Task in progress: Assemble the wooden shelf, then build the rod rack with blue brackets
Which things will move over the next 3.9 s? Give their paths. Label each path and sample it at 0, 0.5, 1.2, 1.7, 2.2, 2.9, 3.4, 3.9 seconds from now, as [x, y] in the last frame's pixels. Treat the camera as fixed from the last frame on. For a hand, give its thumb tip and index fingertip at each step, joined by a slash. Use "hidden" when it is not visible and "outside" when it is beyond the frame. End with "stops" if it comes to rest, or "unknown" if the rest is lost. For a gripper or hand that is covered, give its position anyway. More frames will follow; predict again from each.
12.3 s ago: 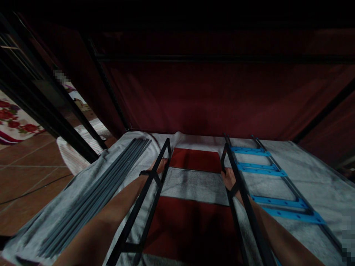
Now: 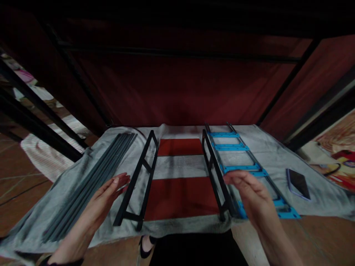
large red-brown wooden board: [181, 197] [181, 197] [183, 199] [185, 208] [188, 219] [189, 217] [183, 214] [181, 215]
black metal side frame: [143, 169] [146, 172] [146, 171] [147, 171] [147, 173] [148, 175] [149, 170] [149, 170]
left hand: [119, 179]/[125, 175] [137, 196]/[137, 183] [136, 193]/[137, 182] [138, 193]/[141, 186] [137, 195]/[143, 190] [144, 223]/[145, 210] [144, 218]/[143, 209] [145, 219]/[143, 209]
right hand: [232, 176]/[223, 174] [178, 182]/[177, 179] [171, 182]/[174, 183] [171, 201]/[172, 198] [171, 213]/[172, 213] [171, 217]/[167, 208] [242, 211]/[239, 194] [227, 214]/[227, 192]

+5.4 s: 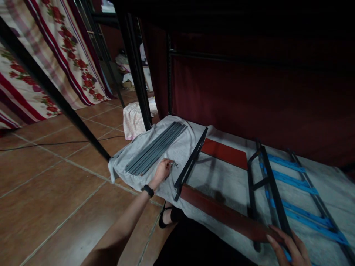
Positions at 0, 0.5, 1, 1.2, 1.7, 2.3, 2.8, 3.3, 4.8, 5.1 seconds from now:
small metal screw: hidden [172, 161] [178, 181] [179, 180] hidden hidden hidden hidden hidden hidden
left hand: [168, 166]/[173, 163] [172, 164]/[175, 164] [175, 184]/[178, 182] [176, 182]/[180, 182] [176, 179]/[181, 182] [175, 181]/[190, 184] [176, 185]/[188, 188] [178, 182]/[190, 186] [179, 183]/[182, 177] [183, 190]/[182, 176]

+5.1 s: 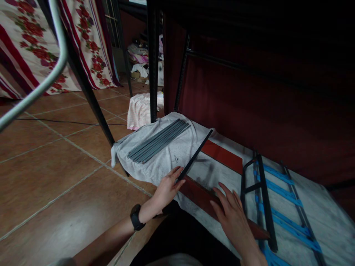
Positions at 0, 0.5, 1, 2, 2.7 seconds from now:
large red-brown wooden board: [217, 208] [217, 204] [217, 204] [213, 204] [209, 202]
right hand: [214, 205]/[213, 190] [193, 184]/[185, 174] [194, 186]/[184, 173] [195, 186]/[184, 173] [193, 183]/[185, 173]

